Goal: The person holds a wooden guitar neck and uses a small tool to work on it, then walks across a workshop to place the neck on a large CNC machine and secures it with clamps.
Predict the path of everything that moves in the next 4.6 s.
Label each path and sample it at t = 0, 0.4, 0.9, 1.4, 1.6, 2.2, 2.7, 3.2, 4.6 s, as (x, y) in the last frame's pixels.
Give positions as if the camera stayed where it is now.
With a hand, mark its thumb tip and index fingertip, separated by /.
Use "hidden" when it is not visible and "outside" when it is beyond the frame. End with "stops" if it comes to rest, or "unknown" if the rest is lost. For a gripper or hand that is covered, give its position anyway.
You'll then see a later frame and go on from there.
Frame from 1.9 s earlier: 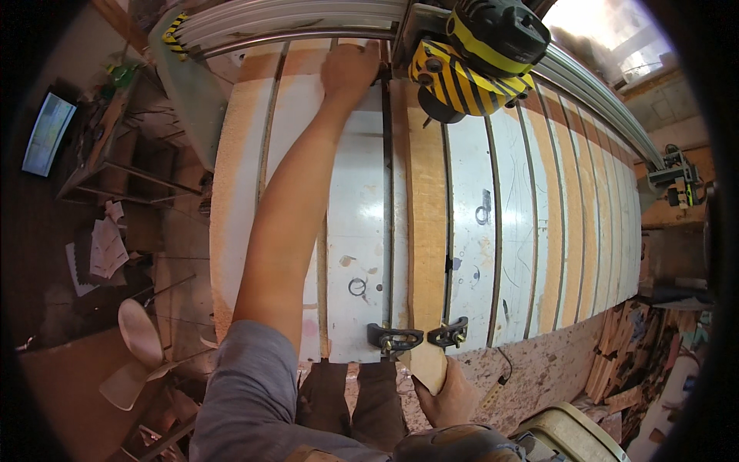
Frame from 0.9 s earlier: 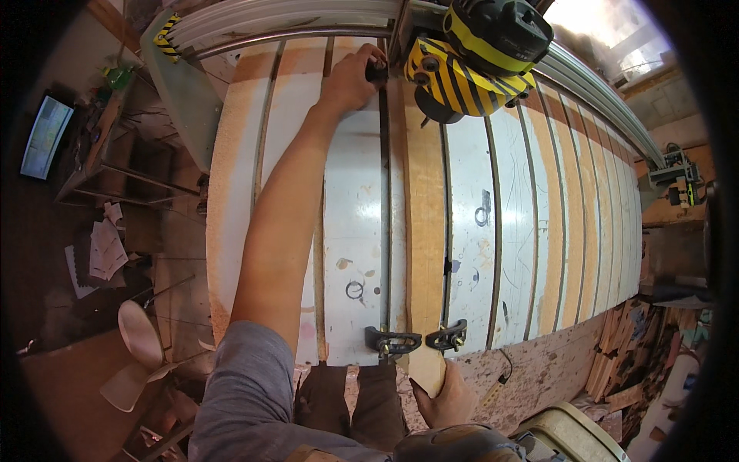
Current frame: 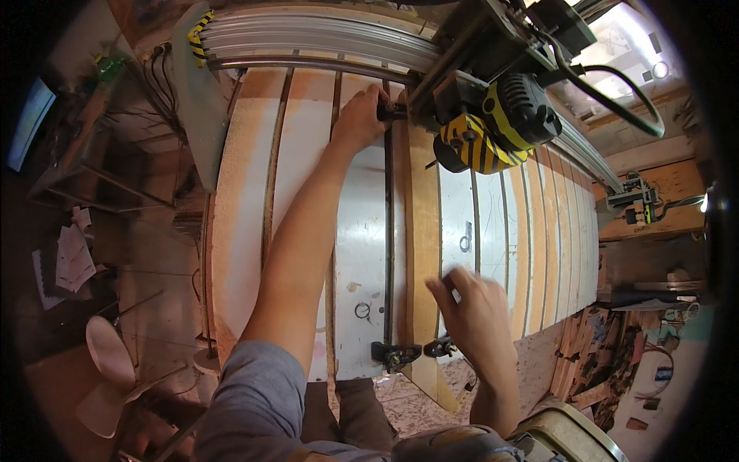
black hold-down clamp: (391, 112) (382, 108) hidden hidden hidden (409, 112) hidden hidden (390, 112)
left hand: (387, 121)/(382, 99) (394, 119)/(394, 107) (399, 111)/(391, 102) (404, 108)/(395, 100) (403, 107)/(397, 98) (405, 108)/(397, 100) (403, 106)/(397, 99) (395, 105)/(392, 97) (391, 113)/(394, 101)
right hand: (438, 285)/(449, 287) (388, 117)/(387, 109) (402, 114)/(404, 114) (417, 109)/(416, 110) (422, 111)/(424, 110) (419, 108)/(412, 95) (421, 111)/(422, 106) (376, 117)/(378, 105) (379, 148)/(403, 120)

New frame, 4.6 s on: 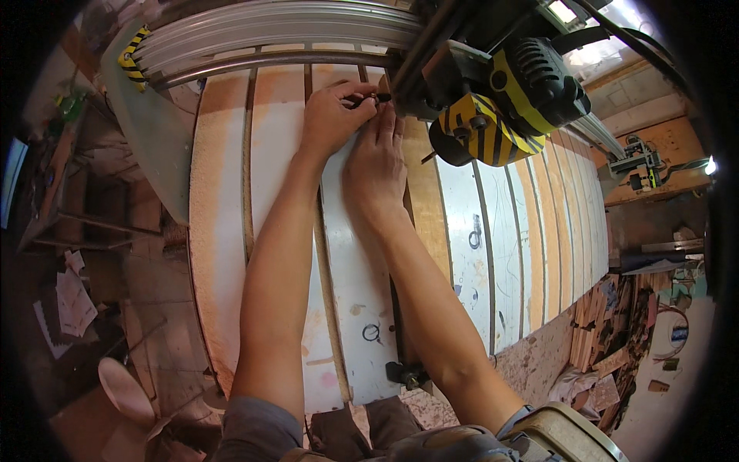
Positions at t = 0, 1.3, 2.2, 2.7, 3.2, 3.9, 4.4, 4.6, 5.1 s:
left hand: (371, 102)/(372, 88) (367, 98)/(354, 94) (360, 102)/(380, 95) (381, 102)/(360, 104) (350, 102)/(360, 90) (353, 112)/(356, 91) (343, 110)/(341, 89) (340, 109)/(337, 89) (343, 123)/(345, 103)
right hand: (363, 143)/(386, 108) (339, 179)/(351, 150) (346, 181)/(355, 149) (340, 183)/(348, 147) (335, 201)/(336, 175) (460, 130)/(461, 121) (426, 102)/(432, 94) (425, 98)/(426, 98) (417, 89)/(420, 96)

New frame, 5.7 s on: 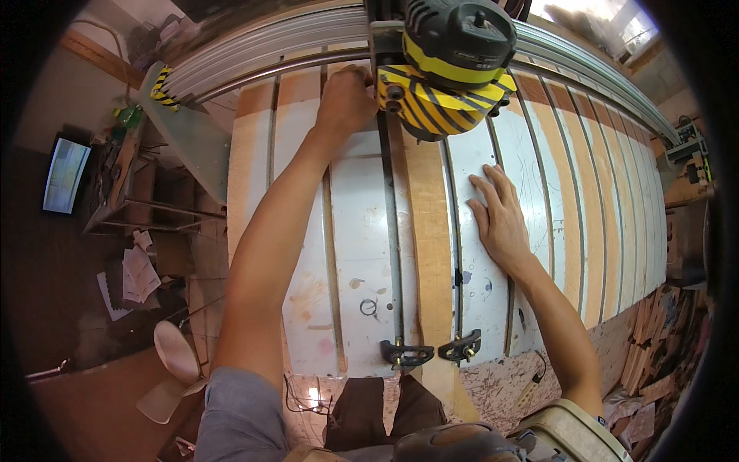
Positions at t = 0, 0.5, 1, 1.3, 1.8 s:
left hand: (373, 88)/(372, 82) (362, 93)/(373, 80) (337, 311)/(331, 287) (330, 411)/(329, 401) (345, 408)/(341, 404)
right hand: (473, 201)/(478, 178) (475, 198)/(477, 176) (476, 206)/(470, 185) (546, 329)/(537, 317) (479, 380)/(473, 379)

